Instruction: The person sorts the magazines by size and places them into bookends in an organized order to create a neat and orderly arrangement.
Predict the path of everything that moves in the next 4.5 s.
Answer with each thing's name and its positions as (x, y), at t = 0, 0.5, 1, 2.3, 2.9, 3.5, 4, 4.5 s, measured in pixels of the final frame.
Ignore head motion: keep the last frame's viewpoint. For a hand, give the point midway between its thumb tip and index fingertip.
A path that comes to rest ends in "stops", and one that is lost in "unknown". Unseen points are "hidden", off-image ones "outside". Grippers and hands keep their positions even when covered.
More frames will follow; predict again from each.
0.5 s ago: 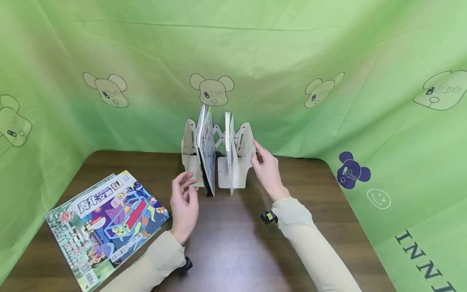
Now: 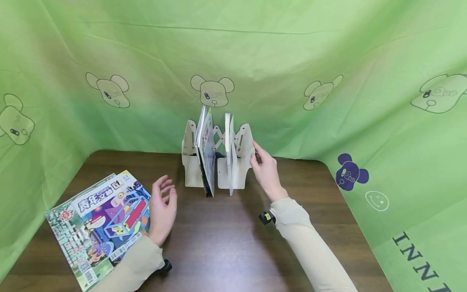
purple cartoon magazine: (119, 215) (119, 215) (121, 216) (122, 212) (122, 212) (123, 208) (121, 191) (125, 184)
left hand: (182, 182) (149, 187) (121, 205) (104, 214) (117, 209) (114, 200) (114, 188) (124, 189)

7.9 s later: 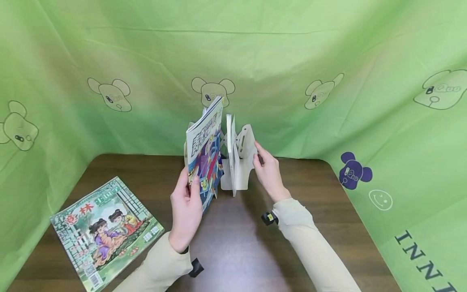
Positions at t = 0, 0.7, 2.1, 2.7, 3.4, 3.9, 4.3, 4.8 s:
purple cartoon magazine: (205, 156) (212, 146) (222, 146) (219, 148) (217, 148) (213, 149) stops
left hand: (210, 166) (219, 162) (231, 159) (231, 162) (234, 161) (234, 162) (231, 166) (228, 167)

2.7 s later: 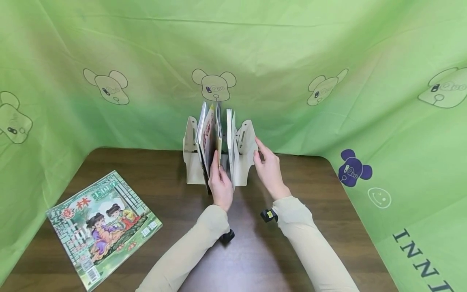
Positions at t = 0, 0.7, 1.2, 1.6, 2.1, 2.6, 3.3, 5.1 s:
purple cartoon magazine: (219, 144) (217, 144) (213, 145) (211, 146) (210, 147) (210, 151) stops
left hand: (231, 158) (233, 157) (234, 159) (231, 162) (228, 164) (212, 164) (170, 172) unknown

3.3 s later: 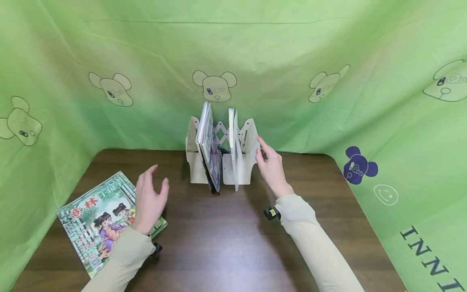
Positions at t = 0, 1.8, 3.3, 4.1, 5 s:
green illustrated magazine: (111, 227) hidden hidden (133, 182) (160, 169)

